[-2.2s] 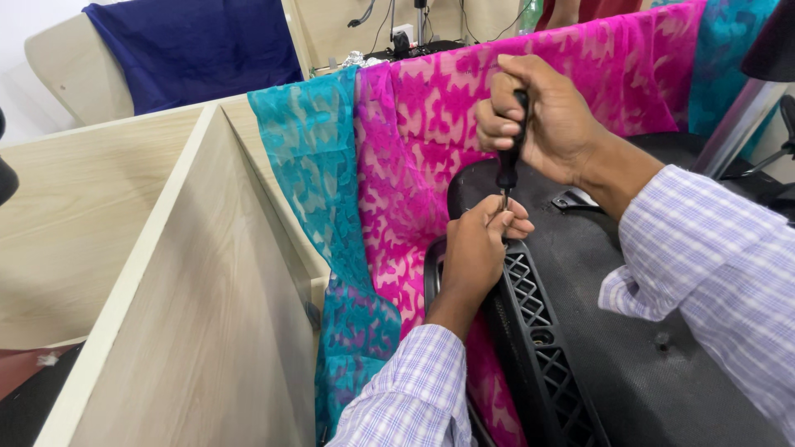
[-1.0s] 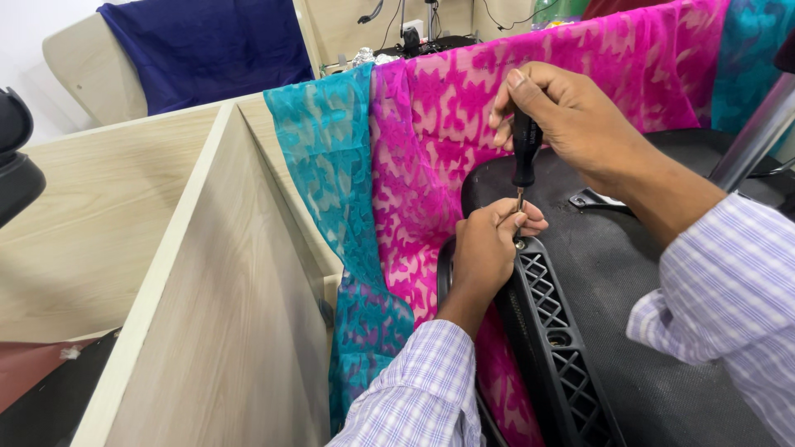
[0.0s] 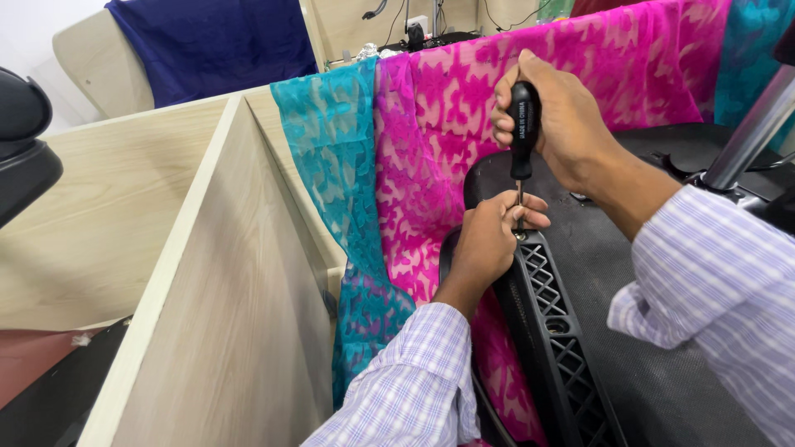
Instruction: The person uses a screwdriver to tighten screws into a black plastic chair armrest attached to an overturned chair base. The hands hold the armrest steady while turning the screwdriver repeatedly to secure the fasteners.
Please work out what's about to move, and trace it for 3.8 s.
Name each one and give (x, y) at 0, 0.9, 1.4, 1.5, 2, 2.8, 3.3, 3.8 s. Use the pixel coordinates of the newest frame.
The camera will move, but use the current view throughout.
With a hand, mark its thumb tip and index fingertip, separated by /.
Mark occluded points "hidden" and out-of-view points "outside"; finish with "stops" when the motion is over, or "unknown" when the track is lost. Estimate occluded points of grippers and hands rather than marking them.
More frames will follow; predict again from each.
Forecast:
right hand: (532, 54)/(516, 105) (552, 31)/(534, 98) (519, 47)/(542, 102) (518, 48)/(534, 101) (530, 40)/(547, 96) (512, 66)/(562, 103) (536, 70)/(518, 105) (523, 63)/(528, 103)

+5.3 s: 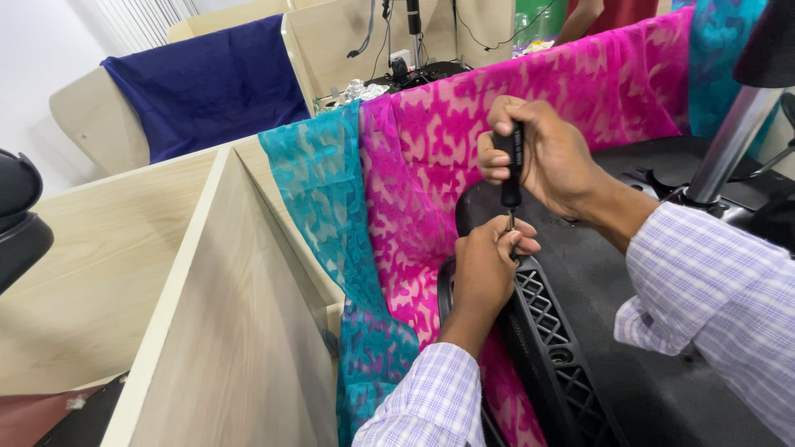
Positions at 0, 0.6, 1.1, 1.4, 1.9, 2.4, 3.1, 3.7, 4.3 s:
right hand: (514, 101)/(511, 135) (515, 115)/(499, 147) (526, 107)/(521, 147) (516, 101)/(508, 138) (511, 121)/(491, 142) (513, 128)/(486, 136) (502, 125)/(478, 148) (527, 124)/(495, 126) (533, 110)/(508, 137)

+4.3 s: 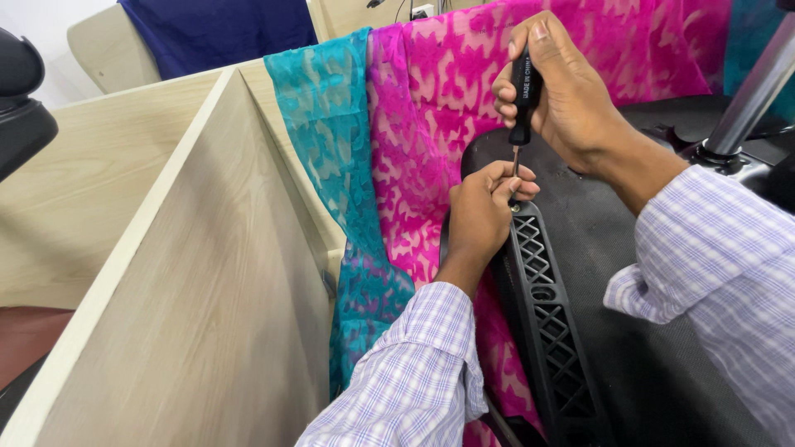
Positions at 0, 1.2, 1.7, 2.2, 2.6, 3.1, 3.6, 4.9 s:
black-handled screwdriver: (520, 124) (517, 125) (524, 124) (535, 121) (537, 122) (529, 122) stops
left hand: (514, 176)/(529, 176) (512, 179)/(527, 182) (515, 175)/(530, 178) (523, 165)/(533, 161) (525, 161)/(537, 175) (521, 163)/(532, 175) stops
right hand: (542, 25)/(514, 59) (517, 24)/(499, 61) (542, 16)/(520, 59) (558, 8)/(541, 47) (554, 18)/(534, 61) (549, 8)/(547, 62) (542, 17)/(527, 64) (516, 14)/(525, 65)

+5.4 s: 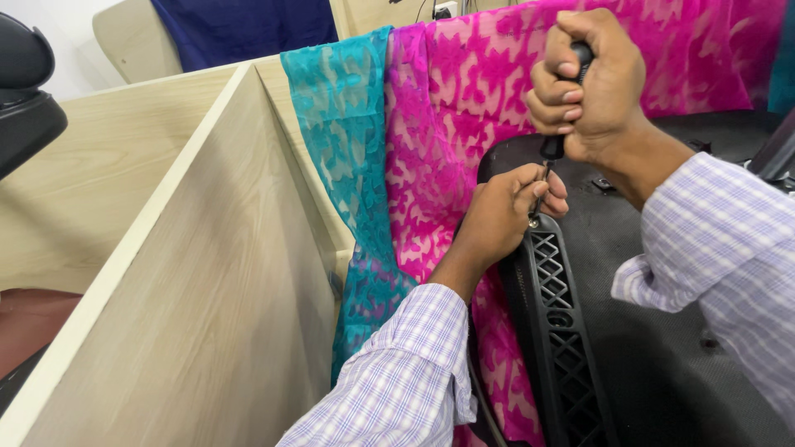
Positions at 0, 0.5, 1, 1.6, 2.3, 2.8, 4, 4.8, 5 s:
black-handled screwdriver: (555, 139) (557, 134) (541, 135) (600, 141) (552, 135) (546, 135) (547, 142) (539, 139) (544, 136)
left hand: (542, 183)/(557, 193) (545, 186)/(561, 190) (536, 183)/(548, 171) (534, 230)/(523, 202) (543, 201)/(529, 206) (535, 209)/(525, 207) (541, 207)/(533, 196) (544, 188)/(542, 173) (550, 171)/(561, 173)
right hand: (570, 12)/(581, 70) (571, 14)/(545, 63) (548, 61)/(527, 71) (654, 59)/(638, 60) (557, 61)/(543, 65) (551, 52)/(538, 66) (555, 37)/(557, 85) (560, 26)/(535, 74) (569, 37)/(541, 79)

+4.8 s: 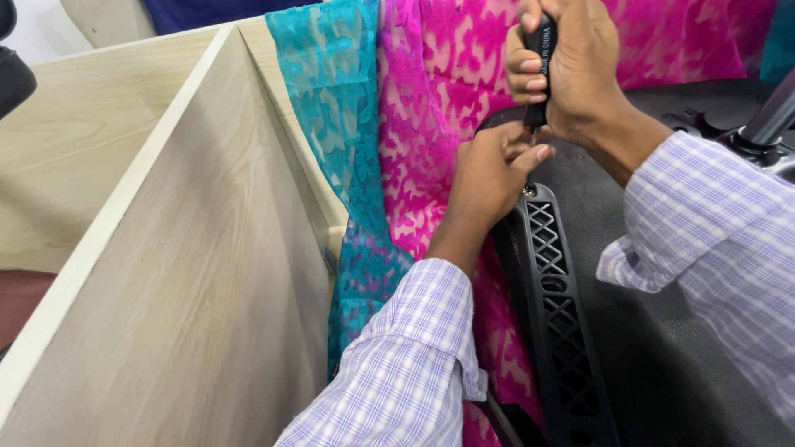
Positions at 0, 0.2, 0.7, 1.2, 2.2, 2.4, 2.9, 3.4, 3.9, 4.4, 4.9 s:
black-handled screwdriver: (537, 103) (542, 99) (557, 97) (566, 99) (556, 98) (560, 96) (554, 97) (547, 97) (564, 95) (557, 102) (552, 100)
left hand: (540, 155)/(538, 140) (546, 137)/(558, 139) (547, 139)/(558, 144) (551, 147)/(564, 145) (540, 145)/(557, 149) (541, 145)/(560, 148) (538, 146)/(558, 147) (536, 143)/(559, 147) (542, 148)/(563, 149) (541, 152)/(563, 156) (535, 155)/(556, 161)
right hand: outside/(534, 33) outside/(541, 37) (571, 15)/(552, 12) (586, 56)/(568, 31) (577, 55)/(579, 31) (566, 53)/(563, 17) (559, 55)/(553, 17) (544, 66)/(531, 15) (571, 64)/(567, 17) (579, 71)/(551, 39) (551, 42)/(539, 35)

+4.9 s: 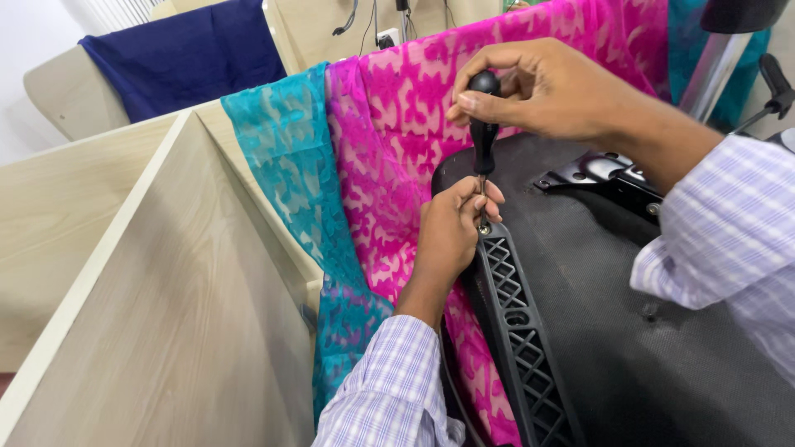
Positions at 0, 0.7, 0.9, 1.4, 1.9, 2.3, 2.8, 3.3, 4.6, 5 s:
right hand: (467, 105)/(458, 99) (493, 54)/(498, 91) (472, 48)/(492, 96) (474, 36)/(488, 89) (468, 44)/(500, 91) (493, 35)/(494, 88) (479, 46)/(485, 95) (483, 43)/(518, 88) (478, 71)/(485, 107) (463, 60)/(467, 100)

